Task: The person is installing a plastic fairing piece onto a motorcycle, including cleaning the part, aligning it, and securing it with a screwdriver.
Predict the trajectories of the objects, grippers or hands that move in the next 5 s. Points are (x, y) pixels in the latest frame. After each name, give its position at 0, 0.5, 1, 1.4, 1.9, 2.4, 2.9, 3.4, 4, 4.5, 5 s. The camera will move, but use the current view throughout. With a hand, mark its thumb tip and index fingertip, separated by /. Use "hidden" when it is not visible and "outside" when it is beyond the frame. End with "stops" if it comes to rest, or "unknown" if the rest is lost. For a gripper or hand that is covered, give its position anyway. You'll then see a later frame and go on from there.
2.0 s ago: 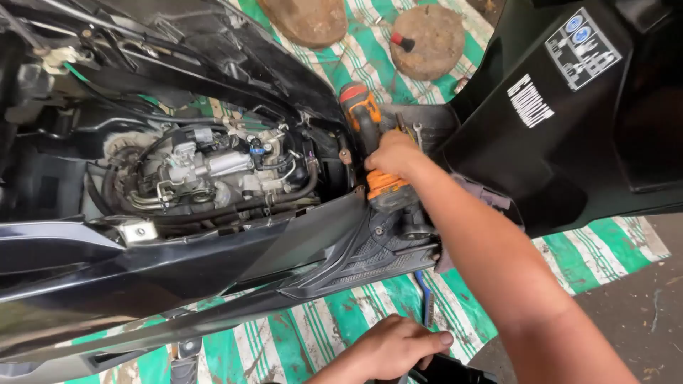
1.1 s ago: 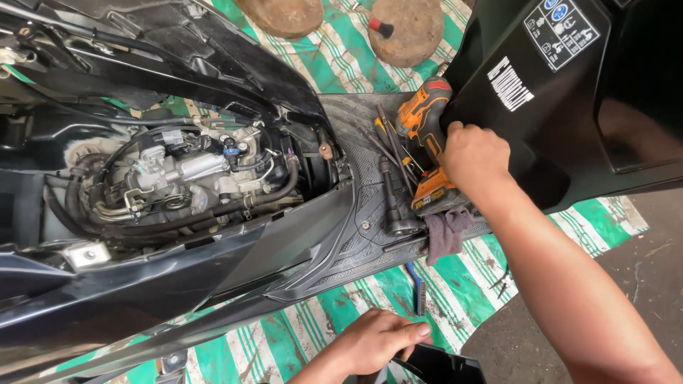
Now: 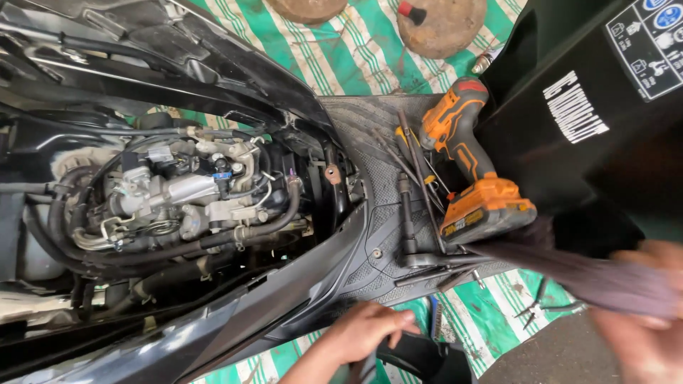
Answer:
purple cleaning rag: (582, 275) (442, 277) (407, 276) (409, 268) (412, 275) (409, 275) (417, 279) (425, 281) (408, 263) (506, 247) (481, 278)
large curved black fairing panel: (422, 361) (415, 348) (412, 342) (415, 338) (412, 343) (410, 349) (416, 354) (413, 359) (416, 365) outside outside
left hand: (414, 315)/(393, 348) (402, 316)/(420, 326) (407, 316)/(420, 326) (410, 313)/(425, 322) (408, 312)/(422, 322) (404, 312)/(422, 324) (405, 312)/(418, 329) (409, 317)/(385, 340) (406, 317)/(386, 337) (404, 329)/(380, 349) (427, 350)/(414, 383)
right hand: (612, 290)/(612, 277) (386, 215)/(386, 209) (381, 219)/(351, 198) (372, 216)/(351, 196) (378, 213)/(353, 196) (386, 218)/(361, 193) (377, 207)/(366, 191) (390, 211)/(369, 197) (395, 259)/(387, 228) (547, 233)/(530, 191) outside/(451, 368)

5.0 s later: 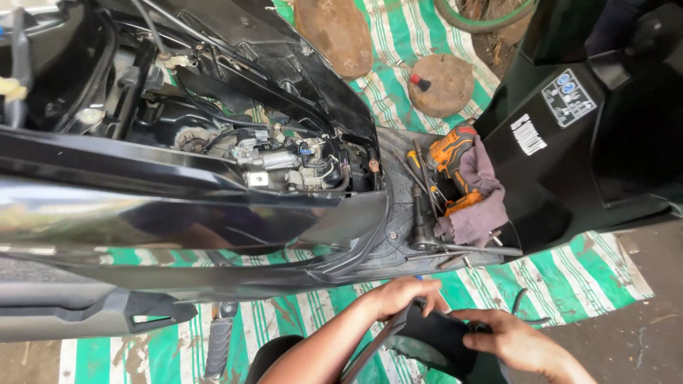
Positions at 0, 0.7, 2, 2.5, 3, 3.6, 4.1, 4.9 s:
large curved black fairing panel: (432, 343) (559, 110) (447, 134) (404, 138) (376, 143) (396, 136) (363, 144) (365, 147)
left hand: (438, 282)/(426, 310) (429, 310)/(429, 314) (452, 314)/(439, 308) (452, 310)/(439, 304) (440, 324)/(430, 308) (354, 174)/(346, 123) (327, 172)/(310, 137) (325, 161)/(300, 148)
right hand: (467, 343)/(451, 316) outside/(675, 72) (507, 114)/(494, 113) (457, 102)/(436, 99) (444, 108)/(428, 118) (432, 165)/(434, 138) (381, 192)/(388, 167) (382, 190)/(388, 168)

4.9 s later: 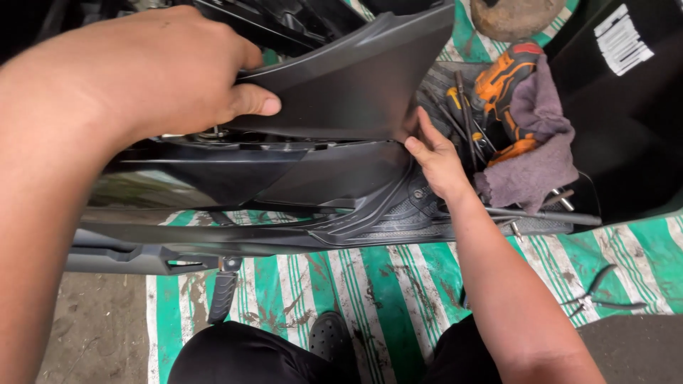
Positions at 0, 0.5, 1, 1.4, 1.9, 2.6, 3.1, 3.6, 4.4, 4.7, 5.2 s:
large curved black fairing panel: (368, 83) (367, 83) (359, 83) (367, 87) (358, 86) (340, 96) (335, 91) (337, 92) (345, 90) (344, 90) (349, 94)
left hand: (275, 102)/(255, 88) (280, 117)/(268, 86) (259, 130)/(244, 105) (196, 97)/(219, 90) (232, 137)/(198, 108) (215, 146)/(150, 135) (206, 145)/(163, 137) (201, 147)/(162, 133) (222, 136)/(163, 134) (222, 135)/(172, 134) (228, 141)/(181, 131)
right hand: (408, 139)/(420, 110) (412, 138)/(423, 110) (409, 136)/(421, 108) (413, 132)/(421, 101) (412, 135)/(425, 106) (412, 136)/(416, 116) (410, 144)/(415, 120) (406, 143)/(414, 120) (387, 138)/(409, 95) (386, 137)/(415, 85) (402, 116)/(417, 84)

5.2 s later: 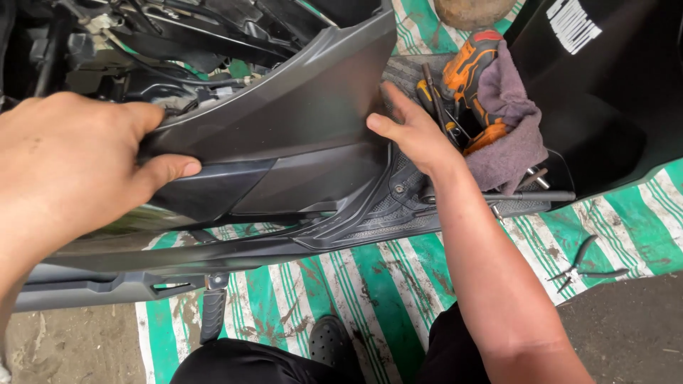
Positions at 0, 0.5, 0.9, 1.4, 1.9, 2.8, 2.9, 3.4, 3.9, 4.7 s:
large curved black fairing panel: (315, 101) (318, 93) (303, 97) (311, 58) (293, 60) (305, 61) (298, 61) (331, 48) (305, 91) (367, 118)
left hand: (193, 162)/(142, 157) (187, 136)/(139, 158) (91, 117)/(104, 122) (97, 106)/(116, 118) (87, 118)/(120, 125) (102, 129)/(134, 80) (102, 124)/(148, 87) (171, 138)/(158, 114) (227, 133)/(216, 105) (255, 181)/(221, 162)
right hand: (371, 117)/(384, 84) (321, 132)/(371, 64) (344, 150)/(385, 149) (172, 124)/(156, 113) (175, 122)/(145, 102) (166, 122)/(153, 99) (185, 147)/(132, 97) (236, 135)/(240, 99) (473, 44)/(482, 30) (435, 66)/(413, 80)

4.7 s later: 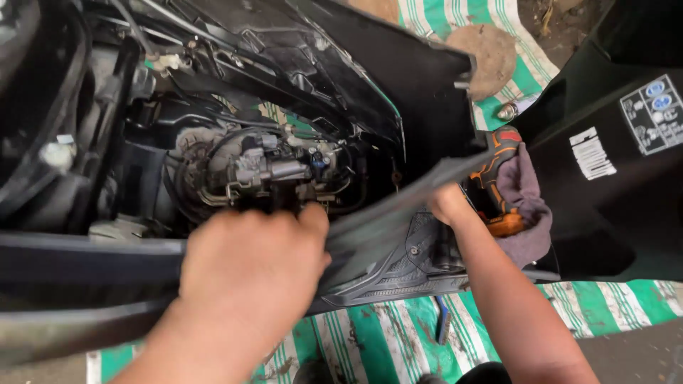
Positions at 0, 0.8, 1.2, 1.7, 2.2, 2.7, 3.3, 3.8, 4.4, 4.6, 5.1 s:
large curved black fairing panel: (411, 197) (448, 213) (458, 263) (401, 276) (397, 320) (386, 331) (399, 282) (398, 267) (397, 282) (367, 249) (418, 189)
left hand: (325, 264)/(295, 243) (319, 304)/(318, 288) (412, 347)/(335, 285) (328, 34)/(340, 44) (344, 64)/(336, 86) (332, 159)/(322, 165) (325, 136)/(324, 129) (326, 105)/(324, 112) (317, 83)/(316, 86) (251, 77)/(237, 83) outside
right hand: (459, 150)/(435, 155) (394, 35)/(404, 66) (445, 91)/(405, 132) (425, 177)/(415, 190) (422, 193)/(417, 202) (421, 170)/(409, 179) (441, 114)/(427, 151) (424, 130)/(415, 135) (427, 120)/(410, 128) (420, 11)/(389, 97) (330, 43)/(310, 38)

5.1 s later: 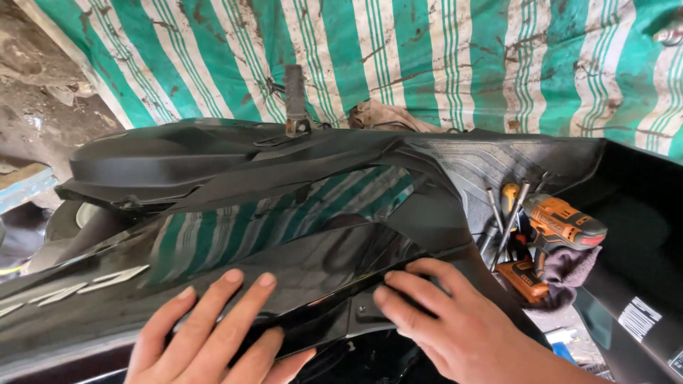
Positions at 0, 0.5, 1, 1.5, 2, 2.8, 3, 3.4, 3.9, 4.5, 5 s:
large curved black fairing panel: (459, 293) (467, 283) (476, 270) stops
left hand: (316, 348)/(276, 341) (299, 362)/(256, 346) (297, 295)/(264, 272) (299, 258)/(248, 237) (319, 262)/(267, 218) outside outside outside outside outside outside
right hand: (401, 326)/(379, 293) (375, 313)/(362, 306) (332, 334)/(366, 296) outside outside outside outside outside outside outside outside

